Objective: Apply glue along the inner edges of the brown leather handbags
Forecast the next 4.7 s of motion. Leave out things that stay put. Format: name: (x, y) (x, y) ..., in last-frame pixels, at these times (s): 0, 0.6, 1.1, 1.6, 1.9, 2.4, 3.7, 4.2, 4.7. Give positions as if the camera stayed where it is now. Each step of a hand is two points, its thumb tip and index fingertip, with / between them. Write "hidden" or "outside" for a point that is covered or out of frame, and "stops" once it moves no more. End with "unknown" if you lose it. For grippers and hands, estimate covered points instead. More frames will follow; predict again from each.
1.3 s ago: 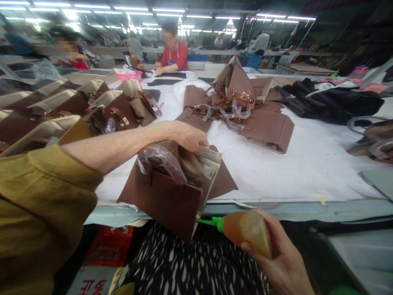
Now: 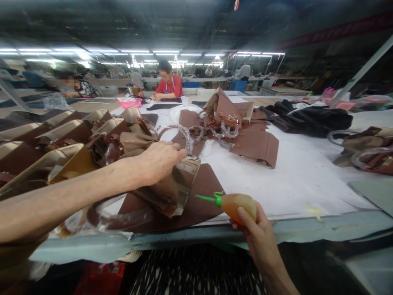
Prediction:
glue squeeze bottle with green nozzle: (237, 206) (215, 203) (213, 207) (212, 212) (213, 209) (211, 215) (207, 248) (211, 256) (213, 258)
brown leather handbag: (161, 187) (150, 208) (146, 217) (142, 222) (141, 224) (138, 226) (140, 225) (144, 222) (143, 219)
left hand: (169, 159)/(177, 160) (161, 184)/(170, 177) (156, 195)/(167, 183) (154, 202)/(166, 188) (153, 203)/(167, 190) (154, 205)/(167, 191) (155, 205)/(168, 191) (160, 199)/(168, 187) (164, 194)/(168, 187)
right hand: (240, 207)/(239, 201) (214, 202)/(221, 194) (212, 207)/(219, 198) (211, 211)/(218, 201) (211, 208)/(219, 199) (212, 213)/(217, 206) (207, 245)/(210, 233) (213, 249)/(213, 242) (215, 250)/(212, 252)

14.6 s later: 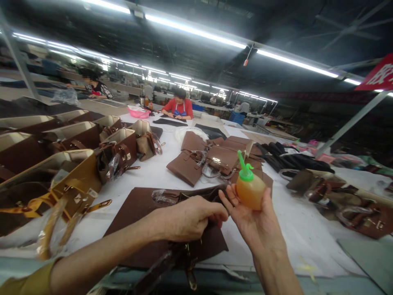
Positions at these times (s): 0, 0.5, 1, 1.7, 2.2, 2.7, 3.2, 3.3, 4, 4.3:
glue squeeze bottle with green nozzle: (251, 189) (237, 189) (230, 183) (226, 179) (228, 179) (228, 181) (227, 182) (231, 183) (275, 239) (280, 247)
brown leather handbag: (196, 217) (191, 225) (183, 218) (182, 216) (183, 212) (184, 211) (183, 211) (184, 210) (168, 227) (157, 245)
left hand: (201, 220)/(224, 227) (174, 213)/(176, 210) (175, 190)/(167, 198) unknown
right hand: (267, 185)/(243, 181) (248, 182)/(237, 178) (238, 176)/(231, 173) (233, 172)/(227, 170) (234, 171)/(229, 170) (234, 173)/(231, 171) (233, 173)/(230, 171) (238, 174)/(234, 173) (282, 230)/(264, 220) (284, 248)/(275, 229)

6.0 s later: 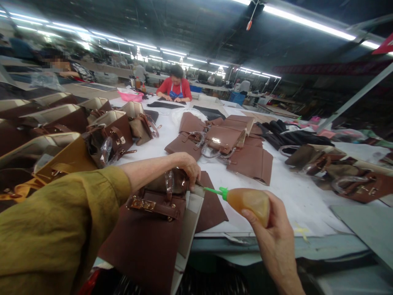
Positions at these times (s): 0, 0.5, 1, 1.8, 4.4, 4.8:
glue squeeze bottle with green nozzle: (247, 205) (246, 211) (245, 212) (245, 223) (228, 204) (221, 189)
brown leather handbag: hidden (155, 231) (154, 232) (153, 235) (158, 196) (156, 194)
right hand: (246, 208)/(257, 194) (247, 214)/(256, 201) (246, 212)/(252, 201) (247, 224)/(250, 213) (233, 200)/(230, 198) (220, 186)/(226, 184)

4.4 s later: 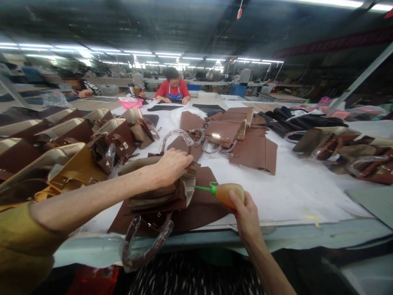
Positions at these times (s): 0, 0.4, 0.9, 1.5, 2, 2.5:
glue squeeze bottle with green nozzle: (228, 196) (222, 182) (221, 184) (222, 189) (221, 191) (220, 192)
brown leather handbag: (158, 193) (156, 191) (157, 190) (156, 198) (156, 199) (154, 201)
left hand: (185, 168)/(186, 166) (183, 172)/(185, 170) (181, 172)/(184, 171) (182, 179)/(184, 178) (180, 182)/(184, 179) (180, 185)/(184, 182)
right hand: (232, 192)/(232, 190) (220, 179)/(227, 177) (220, 181)/(225, 180) (222, 184)/(225, 185) (222, 186)/(225, 188) (220, 187)/(224, 188)

